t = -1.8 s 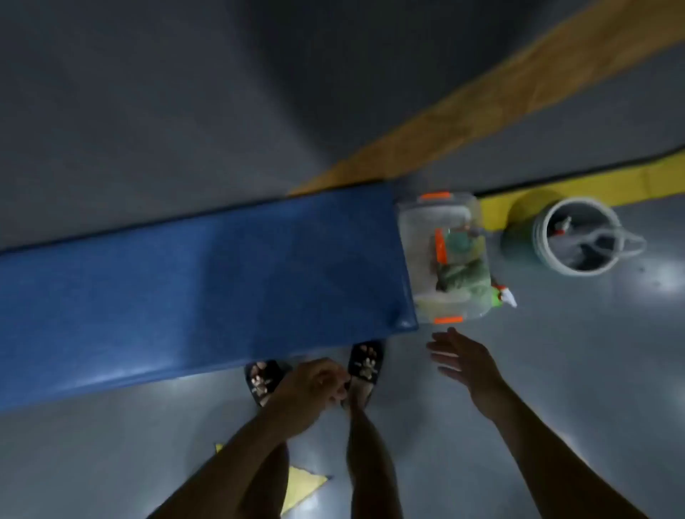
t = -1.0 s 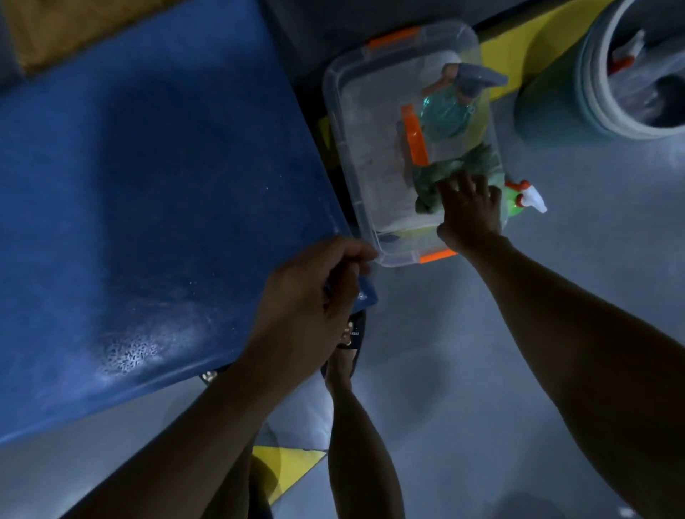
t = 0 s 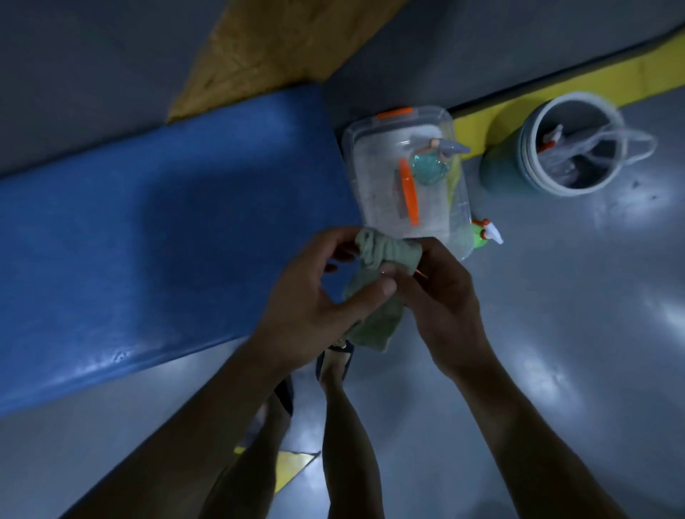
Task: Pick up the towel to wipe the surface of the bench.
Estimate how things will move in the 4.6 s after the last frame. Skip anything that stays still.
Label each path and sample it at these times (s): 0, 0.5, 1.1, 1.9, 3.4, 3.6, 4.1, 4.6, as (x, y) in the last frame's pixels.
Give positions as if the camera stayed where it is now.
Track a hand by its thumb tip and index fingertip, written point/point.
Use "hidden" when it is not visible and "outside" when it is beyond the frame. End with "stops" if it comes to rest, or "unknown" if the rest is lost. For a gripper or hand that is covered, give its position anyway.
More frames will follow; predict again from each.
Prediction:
light green towel: (381, 284) (230, 360) (208, 412) (393, 244) (229, 327) (314, 245) (331, 205) (336, 181)
left hand: (390, 281)/(372, 241) (208, 351)/(192, 352) (186, 398)/(212, 358) (206, 324)/(200, 300) (173, 309)/(150, 269) stops
right hand: (390, 266)/(390, 253) (244, 373)/(271, 359) (210, 384)/(230, 323) (387, 258)/(398, 248) (242, 344)/(199, 325) (317, 273)/(312, 244) (331, 231)/(322, 202) (322, 203)/(329, 170)

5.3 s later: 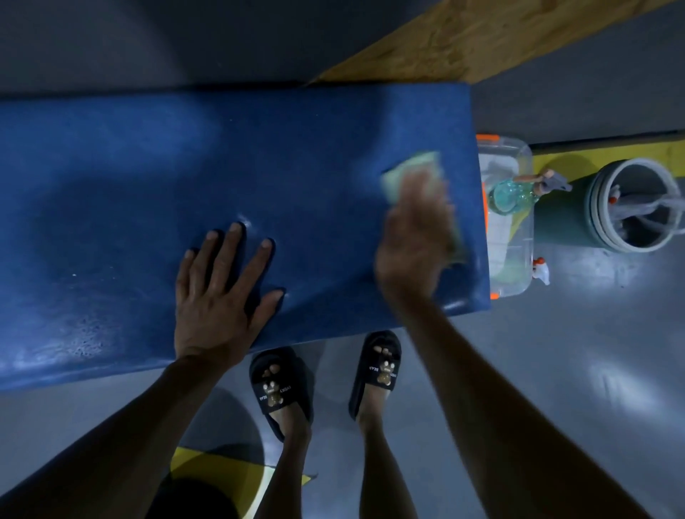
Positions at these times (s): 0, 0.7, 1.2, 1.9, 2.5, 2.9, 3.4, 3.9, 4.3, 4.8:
light green towel: (420, 193) (318, 215) (311, 176) (344, 131) (241, 129) (335, 119) (419, 131) (396, 106) (215, 126) (331, 125)
left hand: (275, 290)/(260, 241) (274, 289)/(258, 242) (274, 288)/(260, 241) (275, 288)/(260, 240) (275, 287)/(260, 240) (276, 289)/(260, 242) (275, 288)/(258, 239) (274, 286)/(259, 240) (204, 283)/(203, 240) (104, 292)/(98, 243)
right hand: (400, 208)/(416, 174) (328, 239)/(295, 208) (322, 206)/(288, 168) (362, 158)/(339, 111) (267, 159)/(229, 122) (320, 132)/(330, 90) (382, 130)/(418, 107) (398, 140)/(397, 99) (181, 156)/(187, 110) (285, 123)/(326, 103)

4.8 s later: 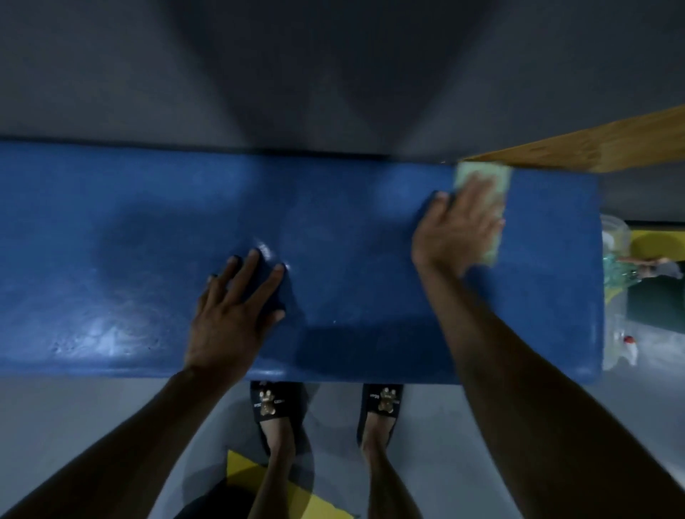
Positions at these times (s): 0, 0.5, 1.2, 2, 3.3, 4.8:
light green towel: (482, 201) (503, 250) (366, 301) (433, 324) (540, 308) (383, 305)
left hand: (278, 311)/(275, 269) (274, 310)/(273, 268) (274, 311)/(273, 269) (277, 312)/(275, 269) (275, 311)/(272, 268) (190, 324)/(183, 265)
right hand: (444, 195)/(476, 181) (464, 250)/(504, 238) (321, 330)/(358, 295) (425, 367)/(443, 327) (529, 342)/(542, 311) (354, 323)/(389, 305)

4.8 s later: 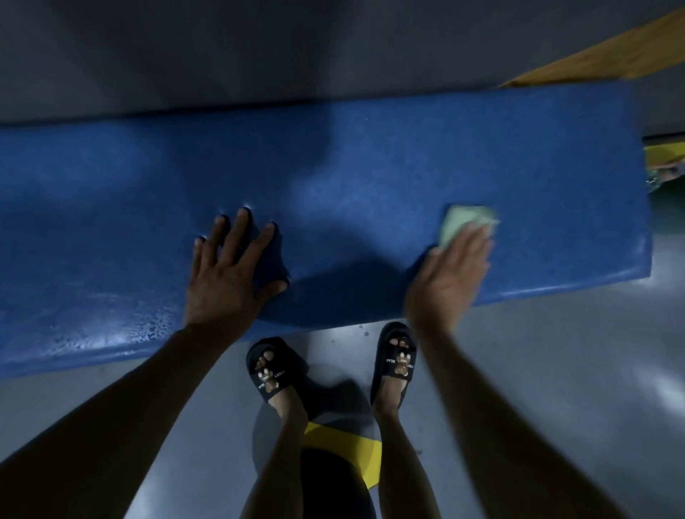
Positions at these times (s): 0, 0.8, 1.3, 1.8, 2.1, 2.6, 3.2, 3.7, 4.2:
light green towel: (467, 229) (291, 269) (294, 222) (315, 196) (419, 139) (388, 115) (416, 104) (281, 132) (398, 116)
right hand: (441, 251)/(469, 229) (321, 304)/(301, 268) (288, 262)/(289, 220) (308, 233)/(312, 194) (423, 179)/(429, 140) (404, 150)/(401, 113) (432, 131)/(428, 98) (304, 158)/(288, 130) (365, 127)/(395, 109)

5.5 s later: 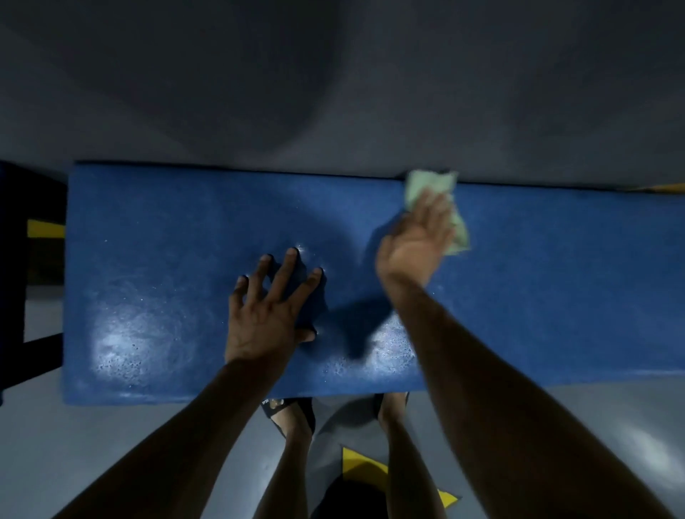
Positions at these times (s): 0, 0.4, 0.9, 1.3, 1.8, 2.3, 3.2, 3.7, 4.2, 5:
light green towel: (435, 205) (470, 225) (431, 245) (343, 299) (352, 331) (359, 350) (434, 340) (410, 337) (417, 338) (348, 339)
left hand: (313, 332)/(316, 264) (316, 331)/(316, 264) (316, 329)/(317, 265) (313, 332)/(316, 269) (314, 334)/(317, 270) (312, 337)/(315, 270) (235, 406)/(231, 352) (177, 397)/(177, 344) (141, 366)/(144, 318) (141, 355)/(145, 313)
right hand: (405, 218)/(433, 189) (464, 260)/(475, 228) (440, 284)/(449, 254) (352, 343)/(345, 303) (353, 379)/(349, 337) (354, 400)/(358, 358) (443, 372)/(445, 346) (385, 349)/(402, 342) (400, 346)/(417, 336) (325, 352)/(351, 334)

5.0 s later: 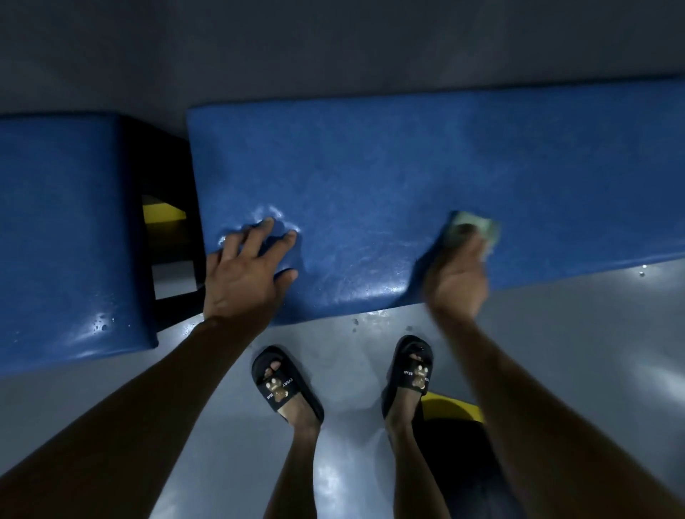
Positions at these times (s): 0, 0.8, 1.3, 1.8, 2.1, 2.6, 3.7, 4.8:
light green towel: (471, 234) (325, 232) (372, 190) (461, 145) (364, 139) (333, 110) (412, 101) (311, 115)
left hand: (292, 271)/(287, 233) (294, 269)/(290, 230) (294, 274)/(290, 230) (283, 254)/(280, 194) (281, 253)/(280, 194) (283, 253)/(278, 194) (282, 255)/(278, 194) (227, 243)/(225, 176)
right hand: (452, 250)/(470, 232) (317, 274)/(310, 237) (360, 214)/(366, 188) (438, 162)/(462, 134) (378, 161)/(357, 136) (328, 137)/(317, 116) (396, 107)/(405, 93) (312, 133)/(298, 93)

